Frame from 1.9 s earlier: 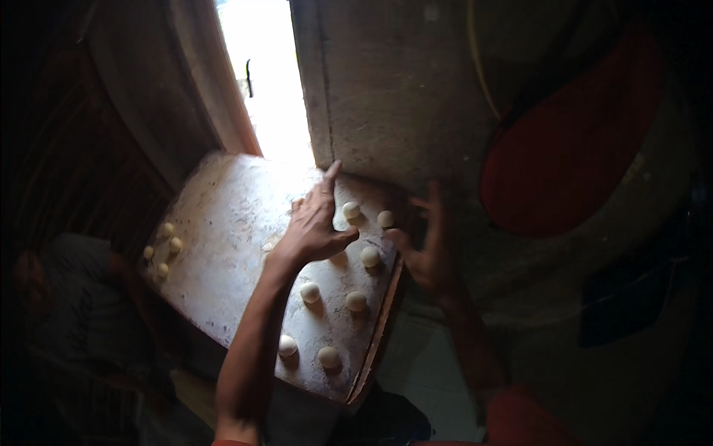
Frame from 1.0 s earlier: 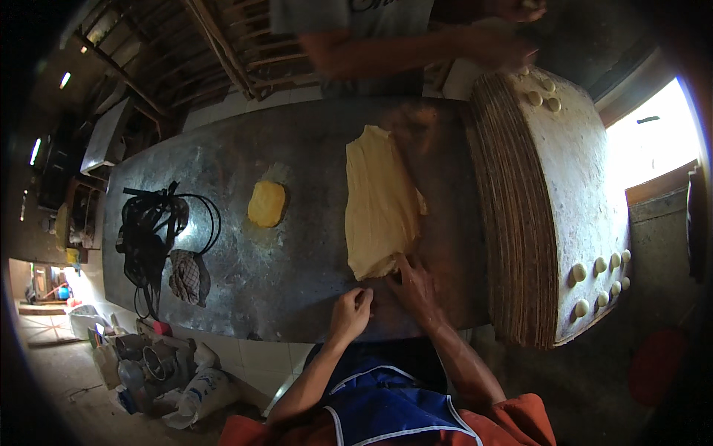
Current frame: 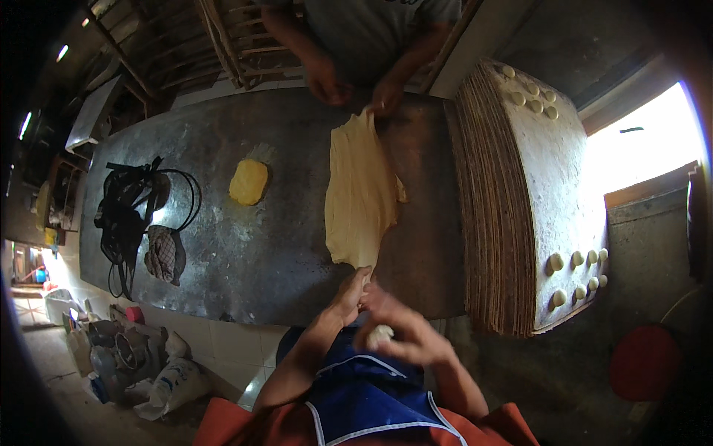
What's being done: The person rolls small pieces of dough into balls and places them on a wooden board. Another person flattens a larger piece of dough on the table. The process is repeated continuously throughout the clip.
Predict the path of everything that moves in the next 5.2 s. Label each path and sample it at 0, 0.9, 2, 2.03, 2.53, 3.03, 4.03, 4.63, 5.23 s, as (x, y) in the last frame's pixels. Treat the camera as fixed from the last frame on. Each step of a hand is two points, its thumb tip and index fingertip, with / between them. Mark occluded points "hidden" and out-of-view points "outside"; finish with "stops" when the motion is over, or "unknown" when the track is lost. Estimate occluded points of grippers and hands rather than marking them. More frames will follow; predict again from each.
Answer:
small dough ball: (603, 254) (603, 254) (603, 254) (603, 254) (603, 254) (603, 254) hidden (611, 252) (414, 295)
small dough ball: hidden (267, 247) (293, 265) (298, 276) (266, 264) (268, 278) (606, 253) stops
small dough ball: (380, 336) (408, 267) (395, 270) (389, 285) (415, 274) (378, 279) (613, 282) (611, 279) (609, 276)
left hand: (369, 268)/(372, 276) (282, 250)/(274, 237) (299, 263)/(289, 259) (302, 270)/(292, 267) (284, 263)/(277, 256) (275, 275)/(269, 264) (604, 260)/(619, 243) (490, 191)/(491, 157) (215, 306)/(210, 290)
right hand: (369, 336)/(360, 316) (401, 253)/(411, 239) (385, 294)/(392, 293) (383, 291)/(389, 289) (398, 269)/(407, 263) (376, 275)/(383, 270) (619, 281)/(633, 283) (609, 256)/(613, 250) (411, 288)/(419, 282)

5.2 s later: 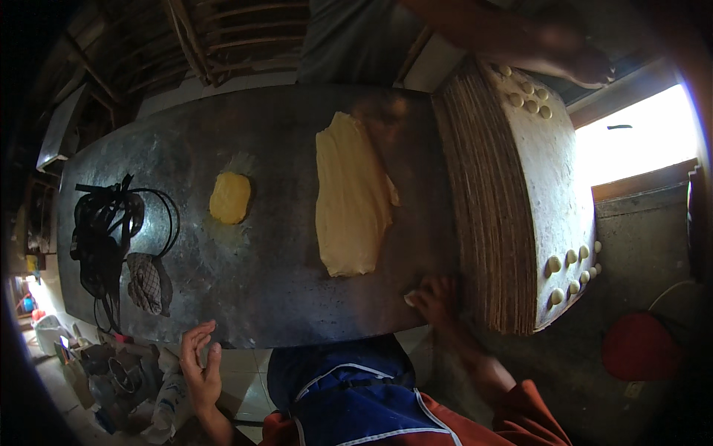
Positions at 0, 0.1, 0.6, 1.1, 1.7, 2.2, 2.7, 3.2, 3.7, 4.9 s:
small dough ball: (411, 299) (403, 290) (383, 301) (418, 274) (401, 304) (591, 250) stops
left hand: (216, 342)/(208, 324) (209, 337)/(201, 320) (217, 325)/(211, 308) (233, 332)/(225, 314) (287, 317)/(277, 293) (370, 310)/(360, 288) (337, 286)/(333, 269) (293, 298)/(290, 269) (303, 317)/(311, 265) (343, 273)/(359, 289)
right hand: (408, 293)/(416, 286) (387, 277)/(399, 271) (376, 289)/(385, 286) (397, 282)/(409, 270) (416, 314)/(415, 304) (609, 257)/(631, 257) (367, 250)/(384, 229) (341, 268)/(328, 239) (328, 265)/(314, 235) (353, 306)/(354, 312)

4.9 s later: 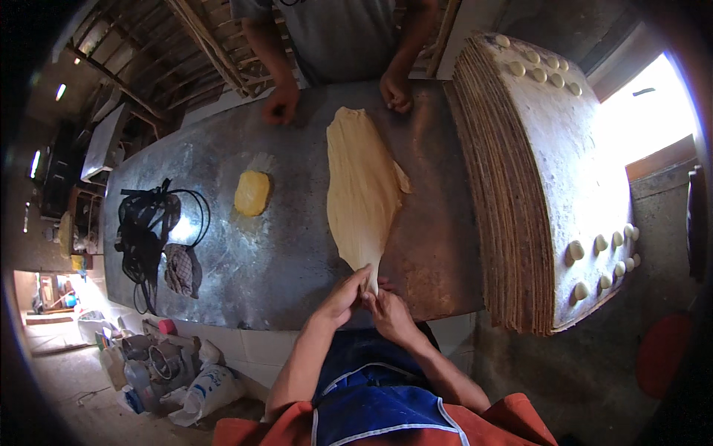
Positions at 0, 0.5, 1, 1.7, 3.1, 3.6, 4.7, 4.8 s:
small dough ball: hidden hidden (308, 312) (316, 283) (312, 282) (287, 283) (559, 153) (559, 153)
small dough ball: hidden (338, 283) (402, 298) (402, 278) (407, 286) (449, 283) (571, 203) (571, 203)
left hand: (358, 261)/(375, 278) (367, 291)/(369, 288) (328, 313)/(325, 309) (324, 274)/(312, 273) (315, 270)/(303, 267) (301, 277)/(292, 276) (555, 166)/(575, 124) (518, 173)/(527, 113)
right hand: (365, 294)/(368, 301) (330, 295)/(319, 287) (391, 293)/(391, 279) (396, 273)/(405, 270) (401, 279)/(412, 269) (423, 275)/(432, 263) (570, 217)/(624, 188) (580, 230)/(630, 205)

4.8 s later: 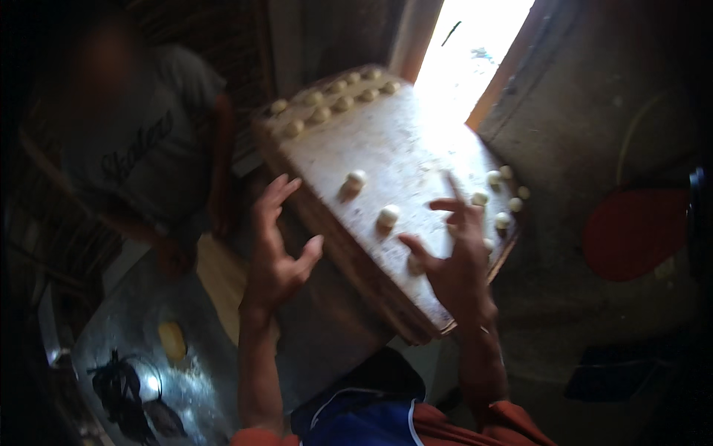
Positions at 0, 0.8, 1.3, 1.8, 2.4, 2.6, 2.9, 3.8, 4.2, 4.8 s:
large flattened dough sheet: (226, 284) (231, 298) (231, 300) (216, 313) (232, 300) stops
small dough ball: hidden hidden hidden hidden (250, 377) (244, 390) (264, 391) (247, 388) (258, 396) (243, 396)
small dough ball: hidden hidden (312, 403) (249, 395) (323, 336) (358, 336) (344, 348) (351, 332) (277, 385) (342, 346)
left hand: (311, 238)/(284, 186) (264, 381)/(262, 376) (273, 347)/(281, 356) (298, 399)/(300, 398) (252, 369)/(237, 369) (243, 377)/(233, 380) (264, 385)/(252, 387) (251, 385)/(238, 384) (254, 395)/(250, 391) (244, 385)/(236, 388)
right hand: (400, 244)/(443, 182) (256, 355)/(258, 364) (291, 410)/(291, 406) (237, 400)/(238, 403) (306, 344)/(308, 326) (333, 340)/(333, 327) (326, 352)/(330, 339) (344, 335)/(341, 326) (268, 397)/(265, 381) (328, 352)/(326, 341)

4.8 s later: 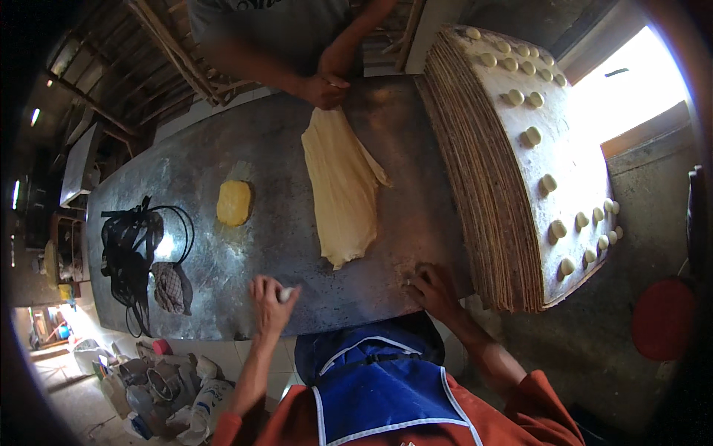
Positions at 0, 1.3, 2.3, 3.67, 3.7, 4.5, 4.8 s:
small dough ball: (285, 294) (280, 292) (562, 149) stops
small dough ball: (414, 283) (420, 280) (576, 185) stops
small dough ball: hidden hidden hidden hidden hidden (309, 279) (295, 263)
small dough ball: hidden hidden hidden (342, 305) (330, 293) (384, 273) (393, 248)
left hand: (295, 283)/(285, 282) (284, 296)/(284, 286) (477, 139)/(475, 139) (353, 279)/(356, 281) (355, 283)/(356, 282) (316, 268)/(301, 262) (306, 258)/(293, 257)
right hand: (404, 282)/(409, 271) (407, 277)/(413, 273) (597, 287)/(583, 290) (334, 320)/(324, 317) (320, 300)/(312, 300) (373, 271)/(385, 262) (381, 259)/(390, 251)

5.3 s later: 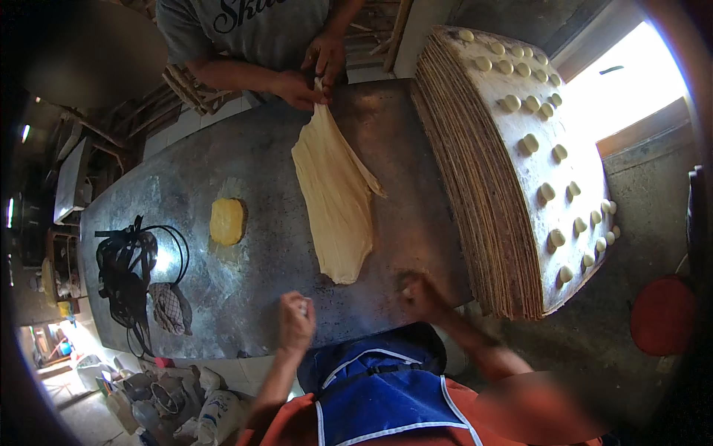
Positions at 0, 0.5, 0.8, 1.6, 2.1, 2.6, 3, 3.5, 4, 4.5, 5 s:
small dough ball: (302, 308) (290, 286) (278, 301) (588, 140) (579, 155) stops
small dough ball: (408, 292) (398, 256) (407, 257) (630, 189) (587, 187) stops
small dough ball: hidden hidden hidden hidden hidden hidden hidden (286, 304) (398, 253) (404, 294) (410, 254)
small dough ball: hidden hidden hidden hidden hidden hidden hidden (361, 329) (279, 270) (314, 305) (274, 276)
left hand: (302, 293)/(293, 293) (295, 282)/(289, 279) (288, 300)/(280, 294) (582, 150)/(602, 129) (390, 176)/(383, 134) (337, 278)/(334, 266) (348, 271)/(362, 278) (369, 342)/(367, 345) (301, 278)/(285, 272) (319, 293)/(307, 291) (291, 277)/(281, 274)
right hand: (392, 286)/(400, 274) (388, 268)/(396, 261) (396, 270)/(403, 263) (631, 201)/(667, 197) (606, 323)/(623, 286) (351, 274)/(335, 286) (353, 305)/(356, 305) (284, 308)/(296, 317) (382, 260)/(393, 240) (387, 285)/(396, 278) (392, 268)/(403, 262)

